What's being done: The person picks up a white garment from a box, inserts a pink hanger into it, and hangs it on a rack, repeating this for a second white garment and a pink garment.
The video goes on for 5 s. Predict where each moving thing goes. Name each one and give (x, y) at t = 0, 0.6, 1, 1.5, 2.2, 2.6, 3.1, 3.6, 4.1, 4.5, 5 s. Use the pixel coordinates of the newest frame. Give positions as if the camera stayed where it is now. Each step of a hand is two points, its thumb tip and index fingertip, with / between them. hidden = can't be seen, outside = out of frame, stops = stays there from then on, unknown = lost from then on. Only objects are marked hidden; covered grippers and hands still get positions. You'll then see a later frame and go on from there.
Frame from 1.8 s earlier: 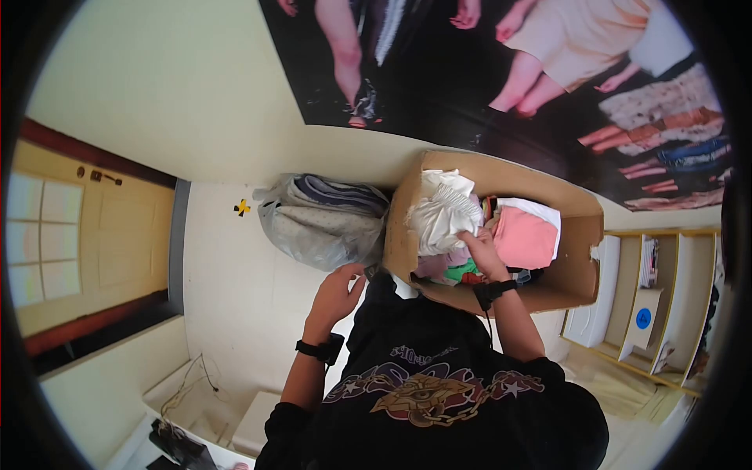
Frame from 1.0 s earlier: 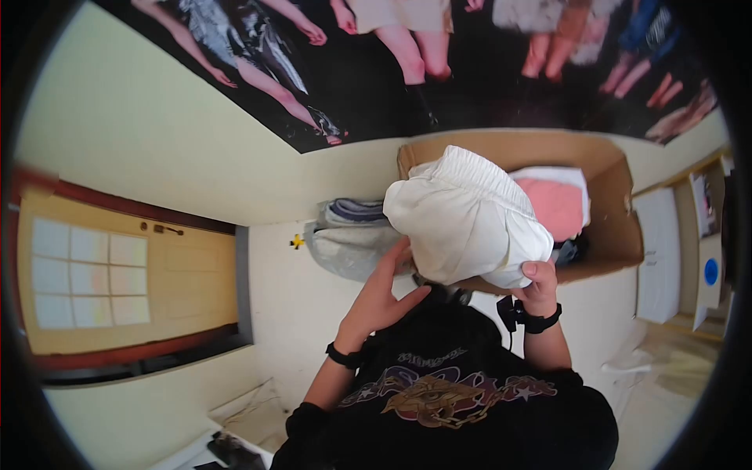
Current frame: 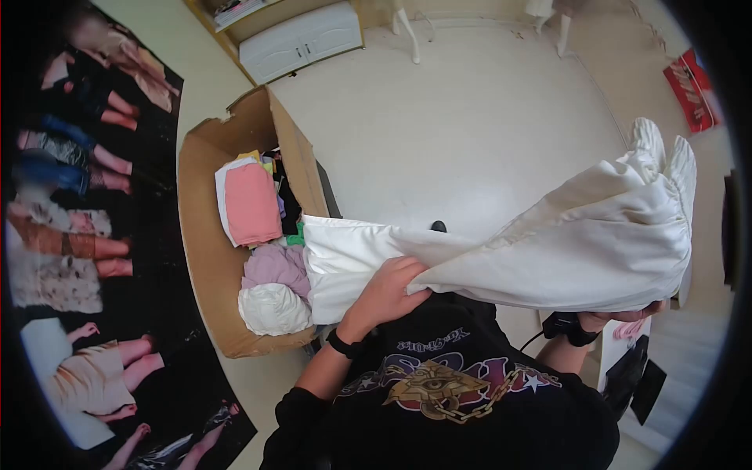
white trousers: (564, 244) (640, 238) (623, 231) (633, 166) (652, 154) (666, 165) (674, 150) (670, 142) (672, 157) (680, 191) (676, 202)
left hand: (424, 291)/(430, 272) (442, 256)/(441, 245) (532, 190)/(533, 177) (627, 167)/(625, 165) (647, 148)/(649, 139) (647, 153)/(647, 154) (671, 148)/(671, 148) (671, 134)/(670, 134) (668, 150)/(670, 153) (679, 183)/(677, 186) (679, 181)/(679, 186)
right hand: (614, 317)/(602, 258) (669, 261)/(660, 223) (652, 255)/(651, 234) (621, 166)/(624, 167) (653, 153)/(649, 154) (668, 165)/(668, 167) (676, 152)/(676, 153) (671, 156)/(671, 152) (675, 167)/(674, 160) (683, 199)/(683, 195) (677, 223)/(675, 226)

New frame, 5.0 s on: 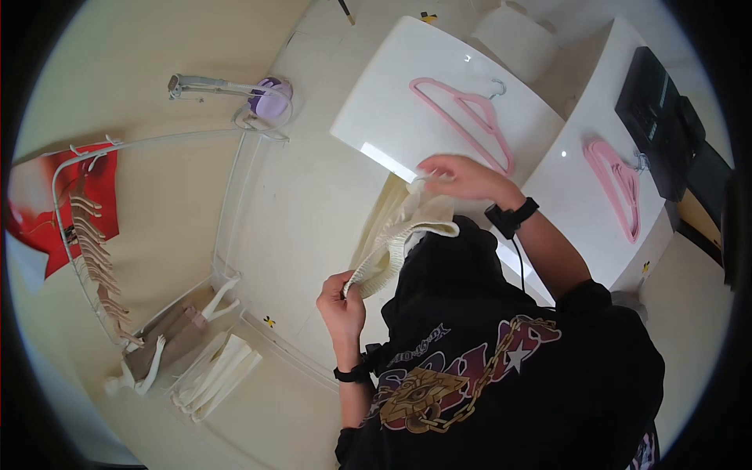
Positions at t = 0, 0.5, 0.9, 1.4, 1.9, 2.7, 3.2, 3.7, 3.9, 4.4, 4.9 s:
white trousers: (394, 241) (352, 237) (353, 238) (312, 245) (243, 254) (202, 294) (187, 287) (199, 300) (189, 314) (194, 344) (204, 376)
pink plastic hanger: (466, 120) (463, 120) (467, 120) (463, 23) (242, 30) (186, 249) (210, 269) (214, 282) (201, 303) (196, 329) (206, 372)
left hand: (354, 289)/(358, 275) (328, 299)/(325, 289) (322, 295)/(319, 288) (291, 284)/(289, 276) (240, 278)/(236, 273) (207, 307)/(201, 304) (189, 311)/(187, 311) (207, 325)/(207, 328) (199, 333)/(200, 337) (206, 355)/(204, 355) (219, 388)/(219, 389)
right hand: (433, 191)/(427, 171) (499, 152)/(505, 145) (499, 139)/(507, 140) (470, 89)/(464, 99) (260, 97)/(249, 95) (175, 246)/(180, 249) (176, 249)/(189, 245) (190, 272)/(189, 263) (188, 305)/(185, 297) (183, 338)/(181, 329) (192, 364)/(190, 366)

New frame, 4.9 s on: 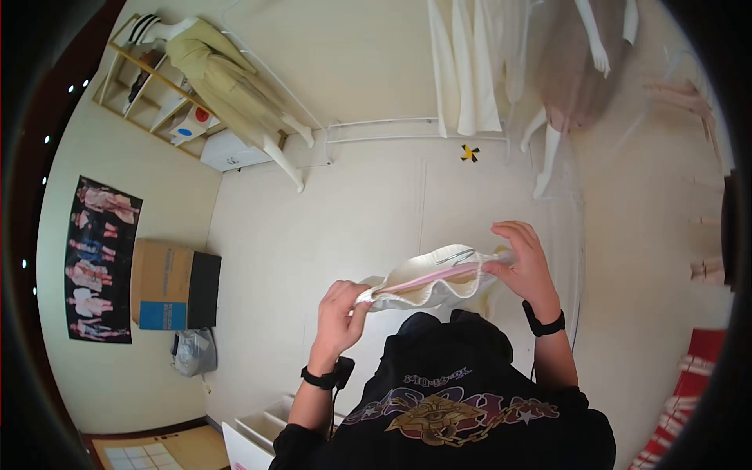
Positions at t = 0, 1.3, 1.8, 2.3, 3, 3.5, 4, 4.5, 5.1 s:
white trousers: (429, 282) (407, 33) outside outside hidden hidden hidden hidden hidden
pink plastic hanger: (435, 277) (403, 18) outside outside hidden hidden hidden hidden hidden
left hand: (368, 301)/(370, 291) (380, 47)/(368, 34) (353, 66)/(339, 64) (326, 61)/(324, 60) (254, 139)/(256, 139) (214, 185)/(215, 188) (199, 190)/(202, 192) (175, 215)/(177, 217) (182, 286)/(185, 287)
right hand: (485, 266)/(494, 239) (437, 40)/(431, 42) outside outside (271, 84)/(271, 83) (207, 149)/(206, 147) (206, 161)/(207, 161) (184, 178)/(184, 178) (165, 268)/(166, 268)

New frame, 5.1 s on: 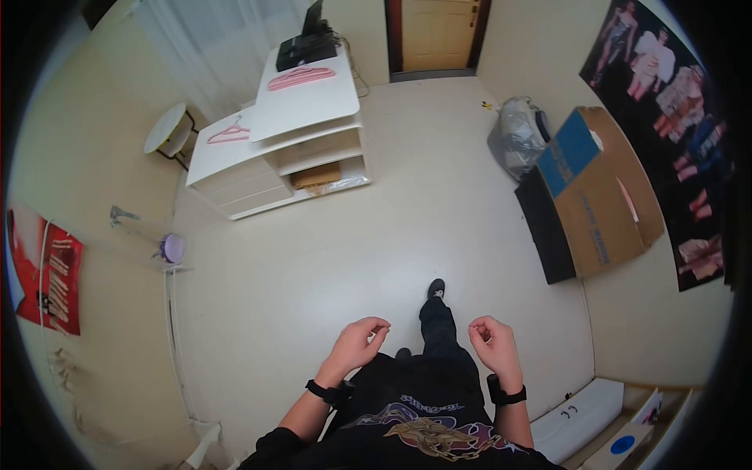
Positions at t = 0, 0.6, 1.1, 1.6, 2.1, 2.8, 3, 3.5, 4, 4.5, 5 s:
pink plastic hanger: (301, 78) (301, 78) (301, 78) (301, 78) (299, 77) (299, 80) (296, 73) (259, 72) (299, 80) (370, 86) (449, 147)
left hand: (385, 329)/(387, 325) (345, 203)/(346, 203) (316, 121)/(318, 122) (278, 119)/(280, 120) (249, 105)/(250, 109) (253, 88)/(253, 91) (252, 86)/(253, 89) (250, 84)/(249, 82) (285, 78)/(295, 68) (342, 78)/(357, 75) (421, 114)/(447, 120)
right hand: (472, 330)/(473, 329) (410, 151)/(411, 152) (370, 111)/(372, 112) (331, 84)/(334, 85) (321, 72)/(323, 66) (324, 64)/(324, 61) (317, 60)/(317, 58) (281, 59)/(276, 58) (280, 83)/(284, 78) (345, 65)/(364, 57) (437, 110)/(438, 113)

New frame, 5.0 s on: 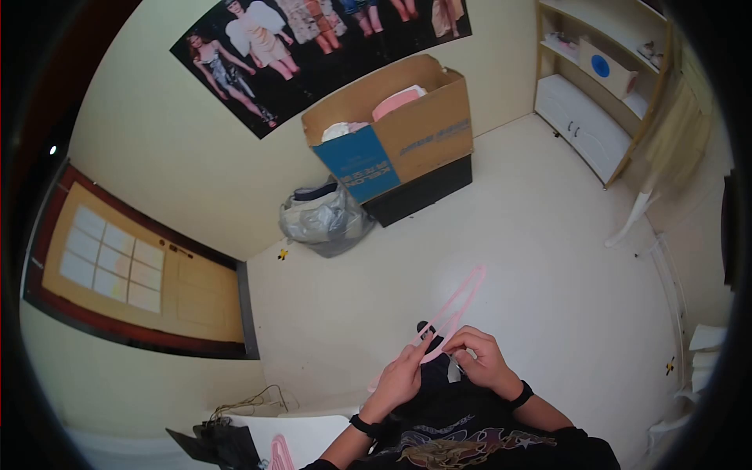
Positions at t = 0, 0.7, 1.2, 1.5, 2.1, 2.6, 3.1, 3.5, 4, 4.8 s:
pink plastic hanger: (441, 323) (402, 185) (365, 138) (405, 102) (525, 98) (517, 94) (497, 71) (471, 48) (433, 36) (430, 148)
pink garment: (397, 102) (397, 102) (397, 102) (397, 102) (397, 102) (397, 109) (397, 89) (409, 48) (436, 69) (470, 185)
left hand: (416, 365)/(428, 333) (391, 221)/(395, 191) (372, 157)/(362, 144) (413, 113)/(408, 105) (407, 96)/(405, 97) (422, 110)/(417, 108) (381, 75)/(387, 78) (381, 28)/(380, 31) (410, 59)/(403, 58) (465, 178)/(453, 172)
right hand: (448, 353)/(445, 350) (426, 199)/(436, 197) (385, 161)/(384, 153) (402, 109)/(400, 109) (507, 93)/(511, 94) (485, 81)/(489, 78) (476, 65)/(481, 65) (470, 55)/(473, 50) (444, 57)/(449, 55) (478, 160)/(470, 148)

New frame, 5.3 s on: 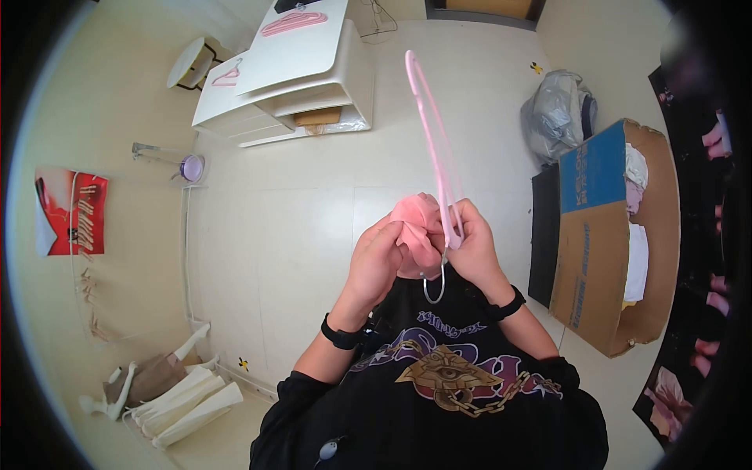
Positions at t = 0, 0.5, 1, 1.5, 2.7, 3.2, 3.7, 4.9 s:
pink plastic hanger: (437, 164) (479, 128) (499, 134) (508, 147) (429, 198) (561, 130) (396, 111) (341, 57)
pink garment: (417, 233) (433, 216) (455, 216) (454, 202) (505, 207) (422, 187) (340, 174) (394, 76)
left hand: (393, 218)/(419, 209) (377, 185)/(385, 213) (438, 219)/(415, 202) (393, 188)/(394, 187) (480, 246)/(477, 223) (386, 181)/(406, 170) (288, 179)/(316, 152) (366, 106)/(365, 101)
right hand: (433, 235)/(441, 224) (461, 195)/(476, 186) (489, 192)/(498, 183) (519, 205)/(523, 196) (479, 241)/(478, 224) (521, 182)/(537, 177) (392, 179)/(403, 169) (374, 81)/(388, 71)

